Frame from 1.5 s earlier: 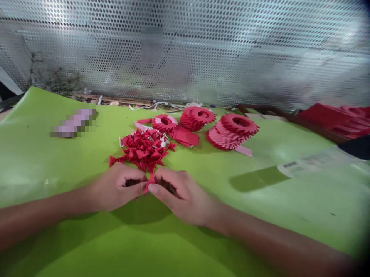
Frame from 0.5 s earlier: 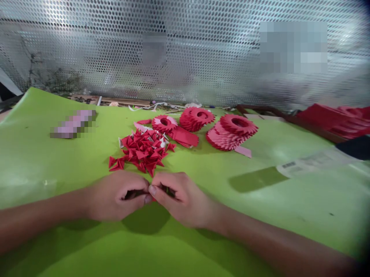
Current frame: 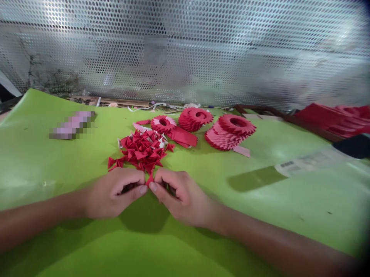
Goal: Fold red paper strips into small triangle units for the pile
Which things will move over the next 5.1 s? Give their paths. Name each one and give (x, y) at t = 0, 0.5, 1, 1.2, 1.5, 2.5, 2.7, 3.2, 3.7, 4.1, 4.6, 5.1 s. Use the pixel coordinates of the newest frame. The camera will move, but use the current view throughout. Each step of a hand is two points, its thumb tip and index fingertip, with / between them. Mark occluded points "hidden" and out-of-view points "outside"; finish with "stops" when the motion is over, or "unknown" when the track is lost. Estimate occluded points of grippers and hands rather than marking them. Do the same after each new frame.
small folded red paper triangle: (149, 181) (146, 171) hidden hidden hidden hidden hidden hidden hidden hidden hidden hidden
red rectangular paper strip: (184, 137) (184, 137) (184, 137) (184, 137) (178, 138) (176, 137) (180, 137) (178, 139) (181, 134) (156, 156) (153, 172) (154, 184)
left hand: (149, 186)/(132, 195) (147, 177)/(132, 190) (140, 179)/(134, 196) (141, 181)/(132, 198) (142, 183)/(131, 198) (142, 185)/(130, 201) (142, 185)/(129, 200) (143, 188)/(129, 201) (142, 188)/(128, 201) (146, 191)/(148, 178) (149, 204)/(147, 188) (135, 195)/(148, 198)
right hand: (150, 185)/(162, 195) (152, 178)/(157, 189) (180, 142)/(179, 138) (183, 139)/(180, 140) (188, 135)/(185, 139) (181, 140)/(181, 142) (189, 131)/(187, 131) (183, 137)/(184, 135) (187, 134)/(191, 137) (169, 153)/(171, 164) (152, 177)/(152, 179) (154, 174)/(155, 181)

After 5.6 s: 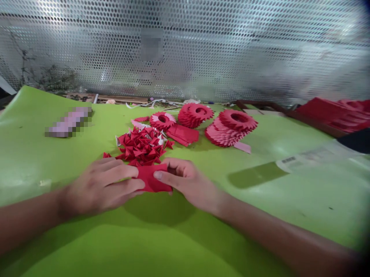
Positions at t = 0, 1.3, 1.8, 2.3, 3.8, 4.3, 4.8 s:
red rectangular paper strip: (151, 178) (144, 170) (147, 176) (147, 176) (147, 177) stops
left hand: (139, 185)/(140, 185) (142, 176)/(144, 162) (142, 173)/(142, 174) (142, 171)/(141, 175) (143, 171)/(141, 177) (144, 172)/(135, 183) (143, 173)/(142, 177)

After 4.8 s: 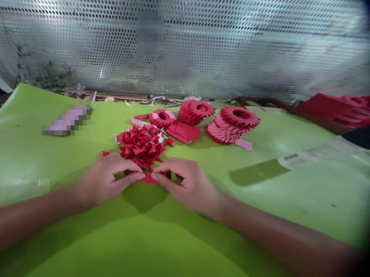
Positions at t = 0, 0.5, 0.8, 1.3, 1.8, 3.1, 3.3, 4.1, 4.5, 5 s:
red rectangular paper strip: (147, 178) (147, 179) (147, 180) (148, 177) (147, 177) (149, 176) (148, 171) (147, 164) (150, 179) (150, 184)
left hand: (143, 171)/(142, 176) (143, 172)/(143, 176) (144, 172)/(143, 177) (143, 174)/(143, 176) (142, 171)/(141, 177) (147, 177)/(143, 184) (145, 172)/(138, 181) (137, 165)/(129, 174) (141, 181)/(139, 183) (135, 191)/(146, 191)
right hand: (153, 174)/(151, 178) (151, 177)/(151, 179) (151, 175)/(150, 178) (153, 174)/(152, 178) (154, 173)/(153, 177) (149, 178)/(152, 185) (152, 172)/(157, 183) (161, 165)/(158, 155) (157, 176)/(153, 175) (156, 186)/(150, 189)

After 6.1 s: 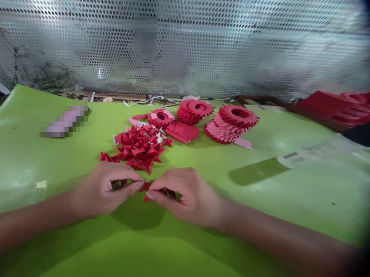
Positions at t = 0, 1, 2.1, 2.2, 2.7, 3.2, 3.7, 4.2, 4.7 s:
red rectangular paper strip: (147, 190) (145, 183) (146, 180) (146, 182) (148, 182) (146, 180) (145, 180) (146, 178) (143, 178)
left hand: (141, 181)/(144, 190) (140, 182)/(143, 189) (138, 177)/(143, 179) (138, 176)/(142, 180) (139, 177)/(143, 183) (143, 180)/(146, 181) (141, 176)/(142, 182) (136, 173)/(140, 178) (132, 176)/(135, 179)
right hand: (148, 191)/(150, 199) (148, 184)/(149, 188) (152, 182)/(149, 180) (152, 183)/(149, 182) (151, 185)/(148, 175) (150, 180)/(149, 183) (148, 178)/(149, 181) (158, 179)/(152, 182) (152, 186)/(143, 181)

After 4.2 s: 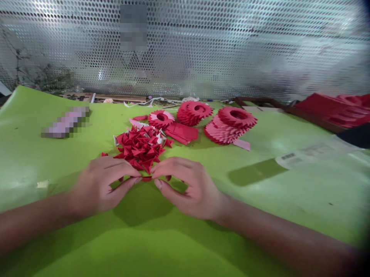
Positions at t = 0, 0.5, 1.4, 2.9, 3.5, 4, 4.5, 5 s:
red rectangular paper strip: (146, 178) (143, 178) (146, 180) (148, 175) (147, 175) (147, 188) (143, 184) (150, 185)
left hand: (137, 174)/(140, 178) (132, 177)/(135, 179) (139, 175)/(140, 179) (143, 176)/(143, 181) (143, 175)/(134, 184) (146, 190)/(136, 193) (135, 180)/(132, 182) (139, 197)/(148, 190)
right hand: (158, 180)/(152, 182) (152, 187)/(143, 182) (150, 176)/(150, 178) (154, 171)/(147, 174) (153, 182)/(148, 171) (153, 195)/(141, 179) (157, 185)/(149, 188) (160, 190)/(153, 193)

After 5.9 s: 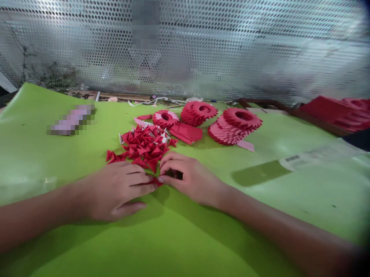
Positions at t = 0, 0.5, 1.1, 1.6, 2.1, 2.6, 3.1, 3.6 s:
red rectangular paper strip: (156, 182) (156, 181) (154, 181) (151, 172) (150, 170) (152, 182) (148, 186) (150, 182)
left hand: (146, 204)/(157, 188) (146, 205)/(157, 187) (144, 195)/(154, 193) (140, 191)/(134, 194) (147, 183)/(144, 184) (154, 178)/(142, 193) (152, 177)/(143, 193) (151, 172)/(142, 186)
right hand: (158, 176)/(161, 179) (158, 175)/(161, 178) (163, 177)/(156, 169) (156, 183)/(161, 179) (146, 193)/(154, 193) (155, 171)/(155, 172) (163, 184)/(155, 187) (156, 190)/(154, 181)

